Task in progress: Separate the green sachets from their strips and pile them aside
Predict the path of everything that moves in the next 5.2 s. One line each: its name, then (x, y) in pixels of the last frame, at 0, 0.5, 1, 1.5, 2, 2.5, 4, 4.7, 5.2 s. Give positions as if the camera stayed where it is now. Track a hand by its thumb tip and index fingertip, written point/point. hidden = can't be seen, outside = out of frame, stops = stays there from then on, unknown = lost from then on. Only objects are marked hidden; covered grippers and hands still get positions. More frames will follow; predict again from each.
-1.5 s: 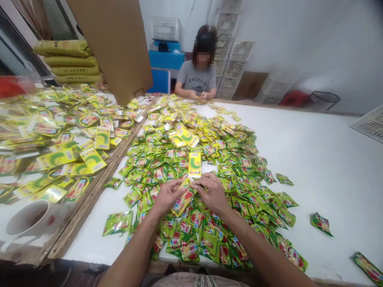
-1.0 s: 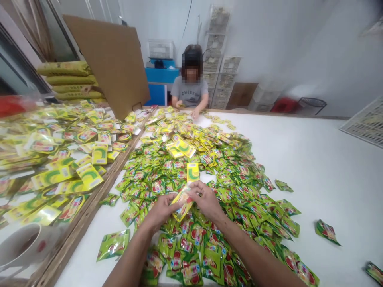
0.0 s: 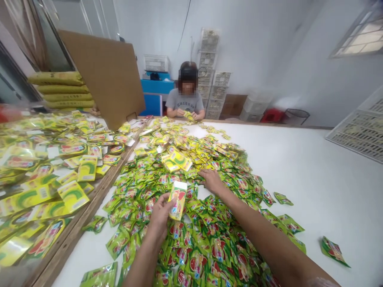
yellow printed carton: (178, 201) (181, 213) (178, 213) (179, 210) (178, 213) (176, 214) hidden hidden hidden
yellow printed carton: (182, 161) (182, 161) (182, 161) (182, 161) (182, 161) (182, 161) (174, 199) (179, 211) (178, 212)
small yellow sachet: hidden hidden (203, 172) (196, 184) (186, 194) hidden hidden hidden hidden
left hand: (178, 198)/(173, 195) (182, 205)/(180, 206) (179, 204)/(177, 204) (179, 202)/(176, 203) (181, 206)/(179, 201) (179, 204)/(177, 199) (176, 195)/(171, 193) (180, 204)/(179, 200) (180, 201)/(177, 199)
right hand: (201, 181)/(196, 174) (189, 198)/(191, 194) (201, 175)/(203, 169) (196, 183)/(199, 181) (186, 198)/(188, 197) (186, 200)/(184, 205) (188, 182)/(184, 170) (184, 199)/(190, 201) (211, 181)/(202, 172)

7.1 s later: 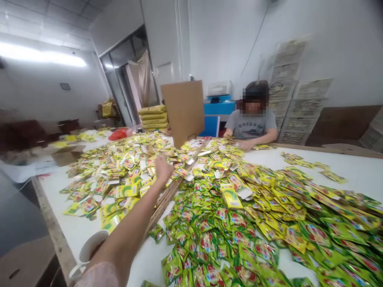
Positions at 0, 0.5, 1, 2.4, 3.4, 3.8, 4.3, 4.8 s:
yellow printed carton: (230, 196) (230, 196) (230, 196) outside outside outside outside outside
small yellow sachet: hidden hidden hidden outside (254, 275) outside outside hidden
left hand: (169, 165)/(163, 152) (188, 172)/(189, 171) (190, 153)/(180, 152) outside/(242, 279) outside/(234, 268) outside outside outside/(248, 286)

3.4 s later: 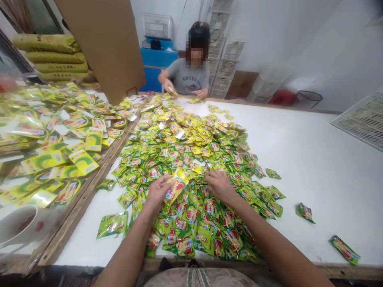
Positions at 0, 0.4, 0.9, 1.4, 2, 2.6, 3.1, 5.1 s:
yellow printed carton: (176, 188) (179, 193) (178, 196) (177, 196) (177, 195) (166, 186) hidden hidden
small yellow sachet: (183, 175) (188, 183) (184, 182) hidden hidden hidden hidden hidden
green sachet: (206, 178) (206, 178) (195, 182) (188, 183) hidden hidden hidden hidden
left hand: (175, 183)/(173, 178) (181, 187)/(179, 183) (181, 188)/(180, 182) (182, 188)/(180, 181) (182, 187)/(181, 184) (171, 179)/(169, 181) (145, 149)/(139, 148) (181, 187)/(183, 180)
right hand: (203, 187)/(203, 182) (207, 173)/(208, 172) (193, 180)/(194, 182) (189, 187)/(192, 180) (181, 197)/(182, 181) (177, 172)/(177, 160) (217, 138)/(214, 137) (199, 179)/(199, 171)

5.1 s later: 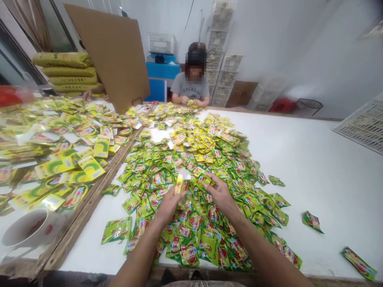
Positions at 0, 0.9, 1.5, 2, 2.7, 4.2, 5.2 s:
yellow printed carton: (181, 183) (184, 202) (177, 195) (180, 201) (180, 202) (56, 131) hidden
green sachet: (205, 182) (192, 185) (184, 180) hidden hidden hidden hidden
small yellow sachet: hidden hidden (200, 161) (190, 185) (187, 183) hidden hidden
small yellow sachet: hidden hidden hidden hidden hidden (206, 161) (202, 186)
left hand: (185, 192)/(186, 185) (186, 196)/(186, 189) (179, 189)/(176, 180) (182, 194)/(182, 185) (182, 192)/(184, 186) (120, 130)/(95, 120) (188, 184)/(187, 180)
right hand: (202, 184)/(202, 176) (191, 191)/(189, 183) (200, 161)/(196, 160) (189, 181)/(191, 184) (188, 186)/(186, 181) (212, 166)/(204, 155) (199, 184)/(198, 179)

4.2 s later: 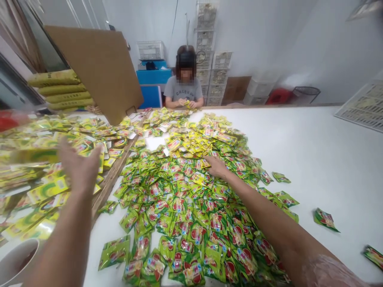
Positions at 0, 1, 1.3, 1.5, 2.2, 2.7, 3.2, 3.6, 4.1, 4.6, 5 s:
yellow printed carton: hidden hidden hidden hidden hidden (179, 190) (185, 187) (186, 205) (184, 208) (185, 211) (186, 218)
small yellow sachet: (203, 164) (199, 194) (197, 194) (193, 193) (205, 195) (210, 191) (209, 192) (201, 188) (194, 191) (192, 194) hidden
left hand: (106, 145)/(79, 138) (185, 193)/(184, 188) (186, 193)/(186, 188) (191, 190)/(185, 188) (181, 150)/(178, 142) (168, 181)/(166, 184) (187, 192)/(183, 188) (187, 197)/(188, 194) (190, 202)/(188, 196) (189, 203)/(189, 199) (193, 209)/(192, 205)
right hand: (210, 169)/(201, 158) (196, 193)/(195, 186) (191, 195)/(193, 186) (190, 192)/(194, 183) (204, 191)/(202, 190) (205, 189)/(207, 187) (205, 190)/(207, 186) (197, 186)/(196, 182) (192, 191)/(196, 184) (193, 194)/(197, 196) (190, 211)/(192, 206)

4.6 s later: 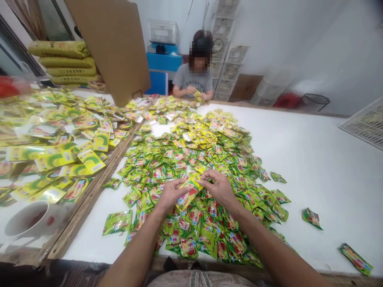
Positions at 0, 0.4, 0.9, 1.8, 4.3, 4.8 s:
yellow printed carton: (187, 195) (188, 200) (188, 196) (71, 110) hidden hidden
left hand: (193, 187)/(191, 185) (196, 192)/(194, 190) (194, 189)/(192, 185) (122, 118)/(96, 108) (114, 128)/(115, 120) (146, 125)/(145, 126)
right hand: (197, 180)/(200, 182) (192, 195)/(194, 191) (193, 190)/(195, 188) (198, 171)/(198, 164) unknown

